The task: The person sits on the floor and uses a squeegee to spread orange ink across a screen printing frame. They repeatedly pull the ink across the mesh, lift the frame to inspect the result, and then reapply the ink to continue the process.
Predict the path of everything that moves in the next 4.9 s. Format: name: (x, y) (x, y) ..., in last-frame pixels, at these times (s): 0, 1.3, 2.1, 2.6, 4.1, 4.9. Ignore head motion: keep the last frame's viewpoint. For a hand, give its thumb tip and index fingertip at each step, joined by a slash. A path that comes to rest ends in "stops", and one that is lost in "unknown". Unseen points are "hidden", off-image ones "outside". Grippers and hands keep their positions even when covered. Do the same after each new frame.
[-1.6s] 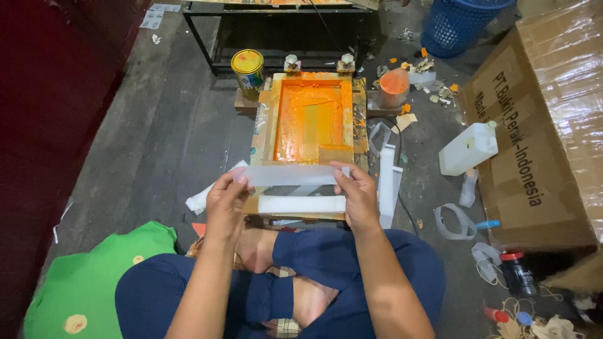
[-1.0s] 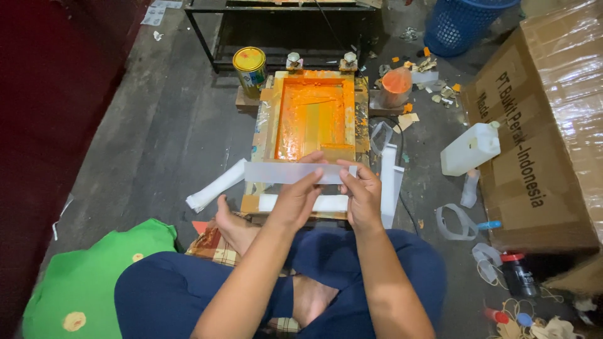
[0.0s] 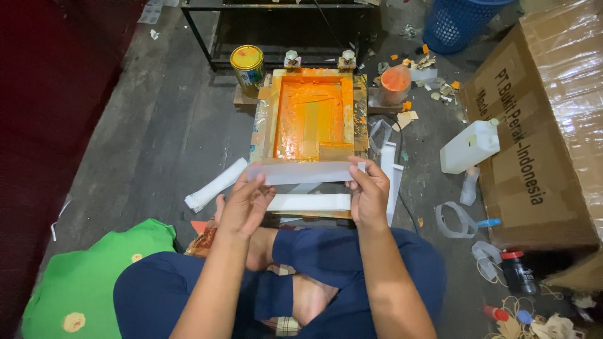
left hand: (265, 177)/(263, 168) (250, 176)/(247, 171) (245, 181)/(248, 172) (251, 179)/(244, 175) (305, 168)/(305, 167) (265, 174)/(268, 168)
right hand: (351, 168)/(351, 158) (352, 166)/(349, 164) (366, 174)/(352, 169) (340, 170)/(352, 161) (341, 168)/(349, 167) (344, 172)/(341, 157)

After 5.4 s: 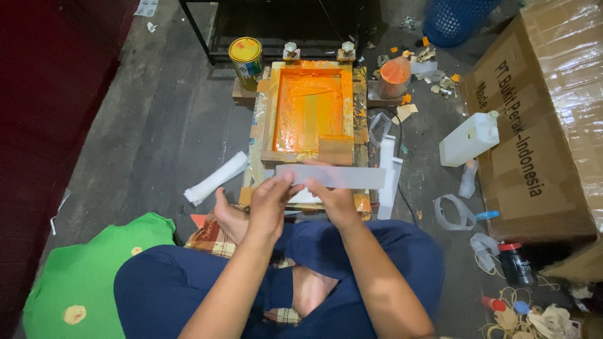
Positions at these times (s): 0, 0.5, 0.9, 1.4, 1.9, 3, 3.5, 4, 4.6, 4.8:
translucent white strip: (328, 177) (317, 174) (288, 172) (285, 186) (276, 205) (307, 153) (310, 141) (308, 144) hidden hidden
orange-inked wooden screen printing frame: (309, 111) (309, 111) (309, 111) (309, 111) (306, 112) (305, 82) (305, 80) (307, 88) (307, 113) (305, 114)
wooden squeegee: (335, 149) (335, 149) (335, 149) (335, 149) (330, 148) (342, 99) (341, 99) (341, 113) (331, 152) (329, 150)
left hand: (290, 174)/(291, 175) (270, 176)/(272, 177) (242, 171)/(246, 172) (288, 197)/(286, 185) (269, 213)/(267, 197) (302, 160)/(299, 153) (319, 173)/(311, 158) (318, 177)/(306, 160) (288, 196)/(280, 177) (289, 192)/(276, 167)
right hand: (306, 182)/(308, 163) (329, 171)/(328, 159) (329, 173)/(330, 162) (301, 216)/(304, 211) (323, 167)/(316, 143) (325, 115)/(336, 91) (325, 116)/(336, 93) (328, 130)/(334, 110) (327, 167)/(324, 143) (329, 155)/(324, 148)

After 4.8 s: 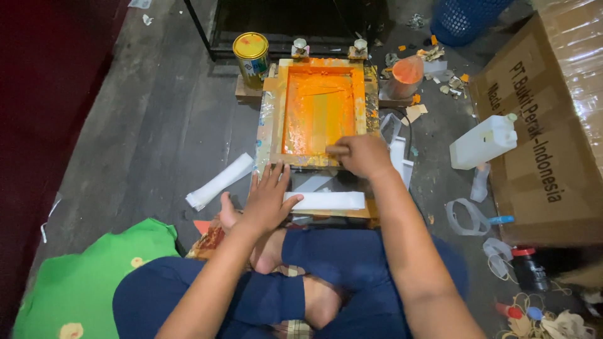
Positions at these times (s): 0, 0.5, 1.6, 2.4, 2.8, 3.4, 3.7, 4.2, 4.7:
wooden squeegee: (342, 150) (325, 101) (326, 108) (323, 144) (324, 107) (319, 136) (318, 145) (323, 112) (320, 139)
left hand: (303, 195)/(288, 168) (302, 129)/(285, 110) (299, 130)/(284, 113) (297, 171)/(280, 150) (298, 135)/(281, 117) (296, 161)/(282, 139) (297, 175)/(280, 152) (299, 133)/(283, 116) (298, 166)/(281, 144)
right hand: (344, 155)/(337, 148) (331, 111)/(318, 95) (333, 115)/(322, 105) (331, 149)/(324, 148) (333, 115)/(324, 103) (324, 144)/(316, 132) (326, 150)/(323, 152) (327, 120)/(323, 108) (324, 145)/(313, 133)

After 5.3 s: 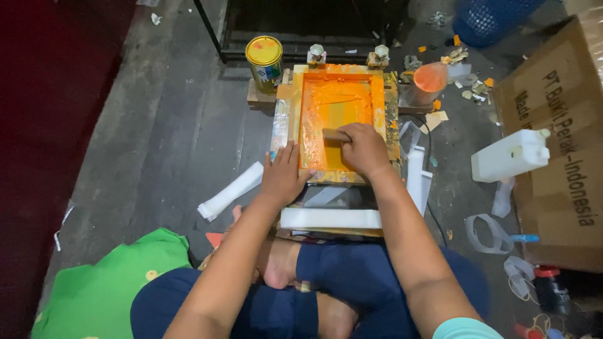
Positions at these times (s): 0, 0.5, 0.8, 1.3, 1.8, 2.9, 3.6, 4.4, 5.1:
orange-inked wooden screen printing frame: (337, 122) (336, 121) (337, 131) (337, 122) (336, 122) (334, 121) (333, 123) (340, 138) (339, 129)
wooden squeegee: (340, 137) (339, 141) (339, 169) (341, 132) (338, 145) (338, 137) (336, 159) (371, 177) (372, 169)
left hand: (316, 170)/(297, 147) (318, 165)/(298, 141) (317, 192)/(296, 166) (315, 167)/(296, 142) (317, 165)/(297, 141) (317, 161)/(299, 138) (313, 190)/(298, 161) (297, 198)/(291, 162) (288, 187)/(272, 167)
right hand: (349, 143)/(338, 132) (343, 149)/(334, 134) (345, 172)/(333, 162) (349, 138)/(339, 127) (344, 156)/(332, 138) (344, 146)/(335, 130) (339, 164)/(333, 156) (362, 193)/(364, 161) (367, 179)/(362, 159)

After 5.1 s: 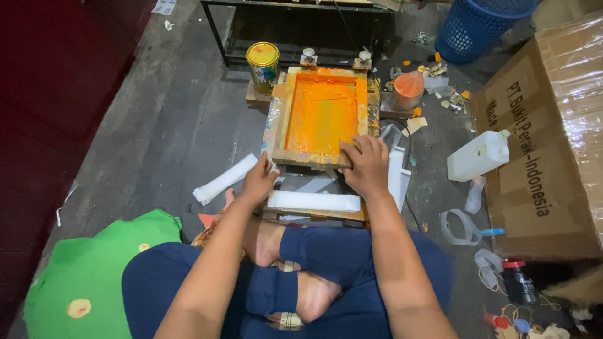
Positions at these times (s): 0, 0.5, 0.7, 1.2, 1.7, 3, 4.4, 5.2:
translucent white strip: hidden (321, 153) (322, 149) (312, 158) (293, 173) (330, 207) (298, 206) (304, 201)
orange-inked wooden screen printing frame: (321, 115) (324, 100) (326, 97) (325, 98) (322, 106) (322, 121) stops
wooden squeegee: (351, 155) (364, 123) (367, 119) (366, 120) (361, 135) (354, 160) stops
left hand: (277, 171)/(264, 154) (297, 171)/(297, 165) (319, 171)/(320, 164) (305, 179)/(306, 178) (266, 195)/(274, 188) (283, 217)/(284, 204) (246, 214)/(246, 203) (256, 207)/(254, 193)
right hand: (348, 167)/(344, 148) (346, 141)/(359, 122) (348, 138)/(363, 116) (346, 139)/(361, 117) (345, 154)/(356, 133) (301, 210)/(297, 195) (341, 211)/(340, 201) (347, 203)/(353, 184)

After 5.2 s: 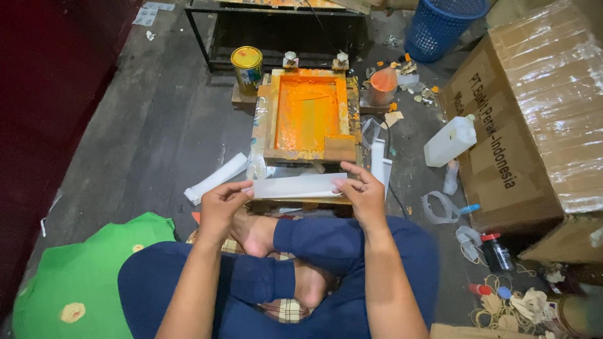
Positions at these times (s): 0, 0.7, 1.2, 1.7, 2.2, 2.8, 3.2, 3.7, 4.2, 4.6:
translucent white strip: (297, 186) (291, 183) (289, 183) (305, 180) (314, 182) (335, 187) (325, 185) (316, 182) (301, 183) (285, 189)
left hand: (252, 193)/(249, 181) (303, 186)/(298, 166) (280, 182)/(279, 168) (258, 183)/(257, 173) (269, 183)/(266, 174) (291, 188)/(287, 179) (283, 188)/(278, 178) (271, 187)/(265, 177) (257, 190)/(252, 180) (241, 195)/(236, 186)
right hand: (337, 182)/(341, 165) (334, 177)/(336, 171) (338, 174)/(337, 169) (352, 170)/(347, 165) (321, 181)/(318, 171) (297, 190)/(293, 183) (307, 185)/(304, 178) (325, 176)/(324, 169) (344, 171)/(342, 166) (331, 177)/(325, 169)

